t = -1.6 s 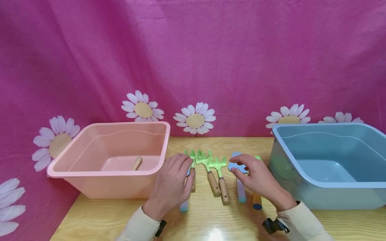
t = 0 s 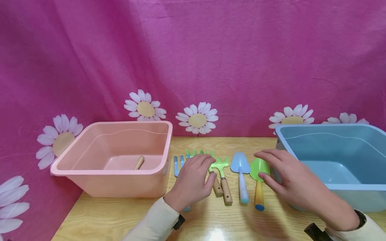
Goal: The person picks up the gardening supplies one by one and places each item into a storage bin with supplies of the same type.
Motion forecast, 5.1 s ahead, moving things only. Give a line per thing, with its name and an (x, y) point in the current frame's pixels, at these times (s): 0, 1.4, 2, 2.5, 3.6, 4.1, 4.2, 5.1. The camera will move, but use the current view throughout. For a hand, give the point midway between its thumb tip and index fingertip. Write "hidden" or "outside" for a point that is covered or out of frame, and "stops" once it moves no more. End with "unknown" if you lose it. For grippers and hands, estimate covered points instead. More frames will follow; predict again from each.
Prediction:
green trowel with yellow handle: (259, 181) (259, 181) (259, 181) (259, 181) (259, 181) (259, 181) (263, 172) (269, 172)
left hand: (216, 166) (248, 165) (258, 170) (260, 172) (256, 175) (261, 186) (262, 187) (265, 182)
right hand: (256, 163) (315, 169) (353, 174) (356, 180) (356, 184) (355, 184) (355, 183) (357, 186)

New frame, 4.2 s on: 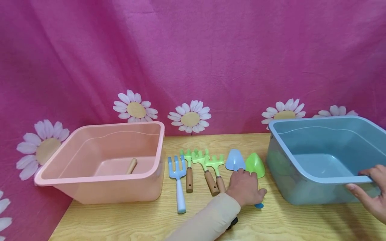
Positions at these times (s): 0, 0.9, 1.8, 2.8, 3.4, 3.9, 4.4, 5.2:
green trowel with yellow handle: (256, 174) (256, 173) (257, 173) (248, 140) (252, 133) (282, 129) (310, 138) (309, 144)
left hand: (257, 184) (260, 178) (259, 175) (244, 147) (249, 139) (276, 136) (302, 144) (303, 148)

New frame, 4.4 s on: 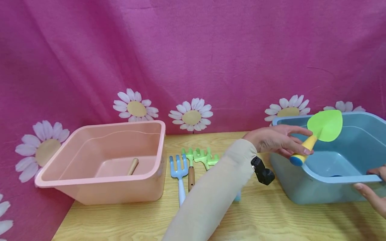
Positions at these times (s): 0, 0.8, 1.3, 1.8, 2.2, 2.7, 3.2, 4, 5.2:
green trowel with yellow handle: (316, 136) (316, 142) (318, 167) stops
light blue trowel: (238, 197) (238, 197) (238, 197) (238, 197) (238, 197) (238, 197) (238, 197) (238, 197) (239, 173)
left hand: (307, 143) (308, 146) (306, 140) (285, 136) (270, 134) (251, 138) (242, 148) (240, 173) (241, 178)

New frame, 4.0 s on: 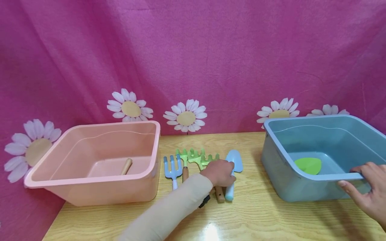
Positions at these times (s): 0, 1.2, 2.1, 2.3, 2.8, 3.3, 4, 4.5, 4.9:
light blue trowel: (233, 174) (232, 173) (233, 167) (233, 166) (236, 168) (235, 162) (235, 148) (241, 140) (243, 129)
left hand: (233, 173) (234, 178) (236, 166) (236, 164) (239, 167) (237, 163) (236, 151) (240, 143) (243, 133)

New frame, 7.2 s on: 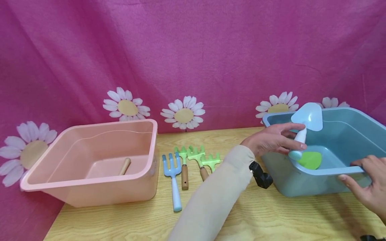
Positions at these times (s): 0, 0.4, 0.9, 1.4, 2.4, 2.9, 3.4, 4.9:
light blue trowel: (303, 129) (303, 130) (308, 160) stops
left hand: (302, 136) (302, 135) (300, 135) (293, 135) (251, 157) (203, 184) (186, 187) (125, 181)

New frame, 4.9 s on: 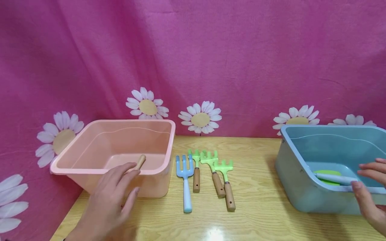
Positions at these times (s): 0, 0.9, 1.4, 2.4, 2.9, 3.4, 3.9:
left hand: (144, 176) (118, 175) (110, 169) stops

